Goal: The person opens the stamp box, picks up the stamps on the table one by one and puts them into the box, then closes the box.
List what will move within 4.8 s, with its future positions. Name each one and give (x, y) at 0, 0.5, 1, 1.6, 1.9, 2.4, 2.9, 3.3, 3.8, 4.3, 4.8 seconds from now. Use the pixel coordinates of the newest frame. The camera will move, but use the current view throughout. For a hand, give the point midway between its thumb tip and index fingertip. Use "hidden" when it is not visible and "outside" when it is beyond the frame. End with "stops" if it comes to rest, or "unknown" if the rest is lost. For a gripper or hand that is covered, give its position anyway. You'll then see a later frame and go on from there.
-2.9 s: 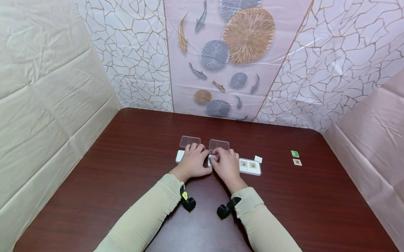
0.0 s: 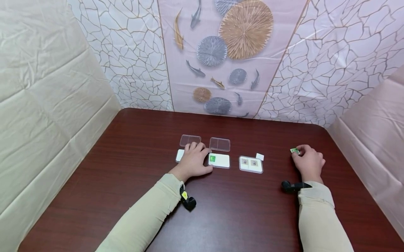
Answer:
green stamp: (294, 150) (295, 149) (274, 148) (232, 152) (223, 157) stops
beige stamp: (260, 157) (260, 157) (260, 157) (260, 157) (260, 157) (260, 157) (263, 156) (265, 156) (271, 156) (271, 156) (277, 157)
right hand: (299, 150) (298, 147) (280, 146) (237, 151) (228, 155) (226, 158) (255, 151) (268, 154) (277, 153) (277, 156) (283, 153)

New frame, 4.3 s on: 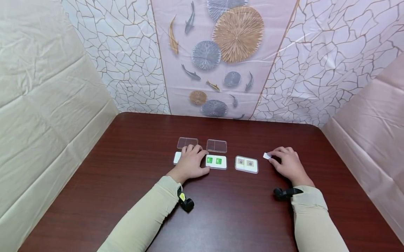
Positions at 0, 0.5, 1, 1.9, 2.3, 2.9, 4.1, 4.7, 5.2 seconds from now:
beige stamp: (267, 156) (272, 157) (274, 153) (212, 150) (186, 155) hidden (179, 157) stops
left hand: (212, 159) (212, 160) (212, 159) (189, 157) stops
right hand: (272, 156) (278, 152) (280, 149) (220, 144) (193, 147) (185, 150) (295, 150) (297, 155) (274, 142)

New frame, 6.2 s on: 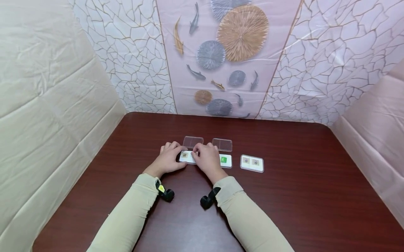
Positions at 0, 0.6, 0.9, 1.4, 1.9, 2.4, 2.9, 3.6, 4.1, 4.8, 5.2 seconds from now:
left hand: (191, 156) (192, 154) (207, 153) (248, 161) (252, 162) (252, 160) (252, 161) (252, 161) (251, 161) (230, 159) (219, 158)
right hand: (198, 152) (197, 152) (220, 150) (251, 161) (251, 164) (252, 162) (252, 163) (252, 163) (252, 164) (245, 148) (234, 145)

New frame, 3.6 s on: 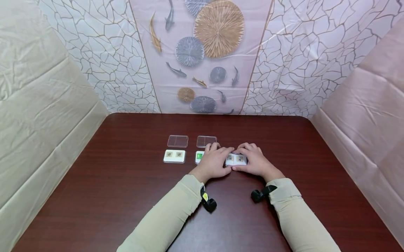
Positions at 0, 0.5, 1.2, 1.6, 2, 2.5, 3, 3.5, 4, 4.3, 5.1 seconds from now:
clear plastic lid: (206, 141) (206, 141) (206, 141) (206, 141) (207, 142) (207, 145) (205, 155) stops
left hand: (235, 157) (235, 156) (214, 155) (203, 156) stops
right hand: (236, 159) (236, 159) (229, 144) (218, 142) (215, 142) (215, 146) (215, 154) (214, 157) stops

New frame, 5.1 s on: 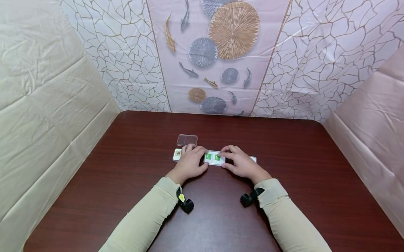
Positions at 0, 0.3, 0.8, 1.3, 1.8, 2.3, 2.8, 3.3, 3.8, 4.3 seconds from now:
clear plastic lid: (187, 140) (187, 140) (187, 140) (187, 140) (187, 141) (186, 141) (184, 146) (184, 153) stops
left hand: (212, 157) (212, 157) (212, 157) (203, 151) (182, 154) stops
right hand: (223, 159) (223, 160) (223, 160) (221, 152) (199, 142) (194, 141) (194, 146) (193, 152) stops

